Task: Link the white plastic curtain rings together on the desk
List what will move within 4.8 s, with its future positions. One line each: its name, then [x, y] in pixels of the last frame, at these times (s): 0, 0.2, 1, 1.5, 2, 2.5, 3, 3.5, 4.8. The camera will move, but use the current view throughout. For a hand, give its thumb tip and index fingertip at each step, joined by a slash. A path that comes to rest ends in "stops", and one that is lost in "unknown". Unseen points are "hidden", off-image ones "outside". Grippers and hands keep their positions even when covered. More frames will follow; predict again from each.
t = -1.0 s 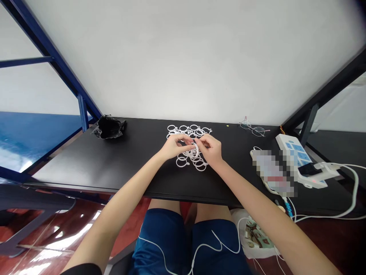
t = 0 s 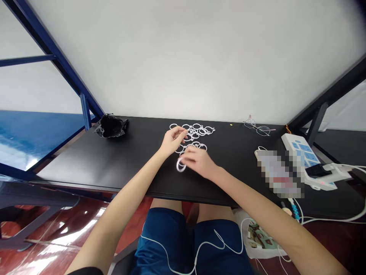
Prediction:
white plastic curtain ring: hidden hidden hidden hidden hidden hidden [183, 136] [186, 132] [193, 140]
left hand: [188, 131]/[187, 134] [196, 139]/[192, 146] [191, 136]/[185, 147] [192, 136]/[186, 147] [183, 140]/[184, 144] [185, 141]/[187, 141] [187, 141]/[185, 141] [187, 135]/[183, 137] [193, 146]/[195, 136]
right hand: [181, 159]/[181, 162] [195, 141]/[199, 149] [191, 148]/[195, 154] [191, 149]/[197, 155] [205, 136]/[205, 143] [209, 135]/[202, 133] [208, 136]/[202, 134] [202, 138]/[199, 137] [197, 140]/[194, 137]

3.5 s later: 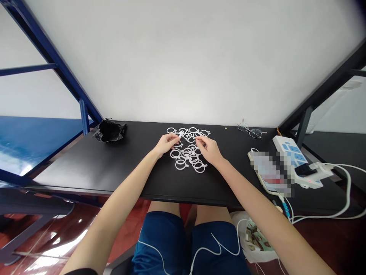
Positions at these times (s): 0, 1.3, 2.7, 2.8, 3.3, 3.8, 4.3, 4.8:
white plastic curtain ring: [182, 135] [189, 143] [186, 145] [185, 146] [186, 145] [181, 145] [181, 149] [181, 149]
left hand: [182, 138]/[179, 140] [188, 148]/[190, 139] [189, 152]/[188, 144] [188, 151]/[188, 143] [188, 151]/[188, 143] [183, 147]/[183, 141] [185, 154]/[186, 146] [172, 140]/[174, 139]
right hand: [197, 141]/[194, 140] [192, 142]/[190, 140] [191, 145]/[193, 146] [191, 146]/[193, 146] [190, 145]/[192, 146] [199, 135]/[199, 139] stops

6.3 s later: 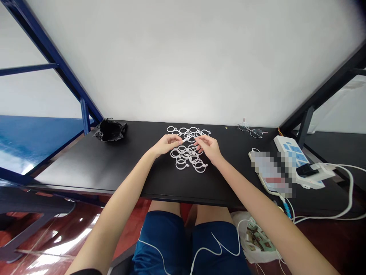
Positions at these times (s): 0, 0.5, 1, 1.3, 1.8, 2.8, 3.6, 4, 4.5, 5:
left hand: [184, 143]/[182, 144] [186, 147]/[186, 146] [187, 147]/[186, 147] [188, 147]/[187, 139] [188, 149]/[187, 144] [188, 149]/[188, 145] [187, 147]/[187, 145] [185, 155]/[184, 146] [179, 138]/[177, 139] [169, 140]/[171, 139]
right hand: [196, 139]/[195, 141] [192, 144]/[192, 143] [192, 144]/[192, 144] [193, 143]/[193, 142] [193, 145]/[192, 143] [193, 145]/[192, 143] [194, 141]/[191, 142] [200, 138]/[196, 139] [204, 142]/[200, 144] [203, 140]/[197, 139]

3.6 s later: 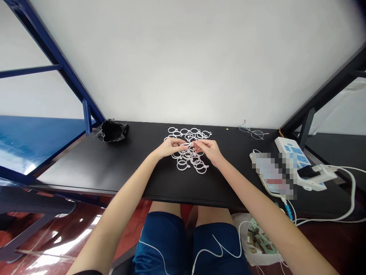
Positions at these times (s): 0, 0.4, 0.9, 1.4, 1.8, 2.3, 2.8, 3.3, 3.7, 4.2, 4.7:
white plastic curtain ring: hidden hidden [174, 139] [172, 139] [172, 139] [177, 137] [187, 144] stops
left hand: [188, 148]/[188, 146] [186, 156]/[185, 147] [180, 139]/[178, 140] [170, 141]/[171, 140] [168, 141]/[171, 141] [177, 140]/[178, 140] [187, 147]/[188, 148] [189, 148]/[189, 141] stops
right hand: [195, 142]/[192, 143] [201, 139]/[197, 140] [205, 143]/[201, 145] [204, 141]/[198, 140] [204, 140]/[198, 140] [199, 142]/[196, 142] [191, 149]/[188, 146] [193, 146]/[190, 145] [193, 146]/[191, 146] [192, 146]/[193, 149] [193, 147]/[193, 151]

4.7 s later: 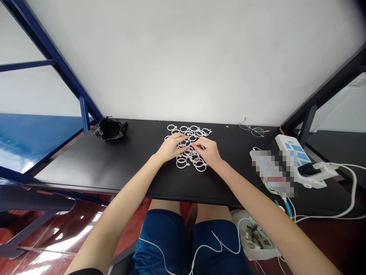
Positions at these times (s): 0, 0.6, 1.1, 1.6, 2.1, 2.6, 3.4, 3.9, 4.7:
white plastic curtain ring: hidden hidden hidden hidden [171, 139] [172, 141] [173, 140] [183, 141] [185, 143]
left hand: [189, 147]/[191, 139] [189, 146]/[190, 137] [191, 149]/[189, 143] [184, 140]/[185, 140] [169, 139]/[169, 139] [166, 140]/[169, 140] [171, 138]/[173, 139] [182, 139]/[187, 138] [189, 148]/[190, 138]
right hand: [193, 144]/[193, 148] [193, 143]/[192, 145] [197, 140]/[195, 141] [198, 139]/[195, 139] [198, 140]/[195, 140] [198, 140]/[194, 141] [197, 141]/[194, 141] [189, 147]/[186, 142] [191, 145]/[189, 144]

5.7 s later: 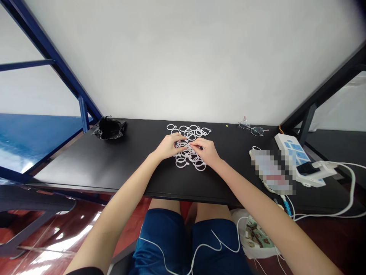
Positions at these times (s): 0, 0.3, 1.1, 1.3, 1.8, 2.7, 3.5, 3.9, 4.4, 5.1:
white plastic curtain ring: hidden hidden [189, 136] [189, 136] [189, 136] [196, 138] [192, 137] [188, 136] [173, 132] hidden
left hand: [188, 148]/[188, 140] [188, 148]/[188, 140] [182, 144]/[182, 141] [182, 145]/[184, 140] [189, 148]/[187, 149] [194, 151]/[193, 146] [191, 139]/[184, 138] [189, 137]/[186, 134] [174, 132]/[172, 131] [187, 142]/[185, 132]
right hand: [190, 145]/[188, 146] [190, 145]/[188, 147] [194, 141]/[191, 137] [197, 141]/[193, 140] [201, 145]/[196, 141] [203, 134]/[205, 132] [199, 135]/[200, 132] [201, 133]/[202, 130] [208, 130]/[209, 127] [198, 137]/[197, 133]

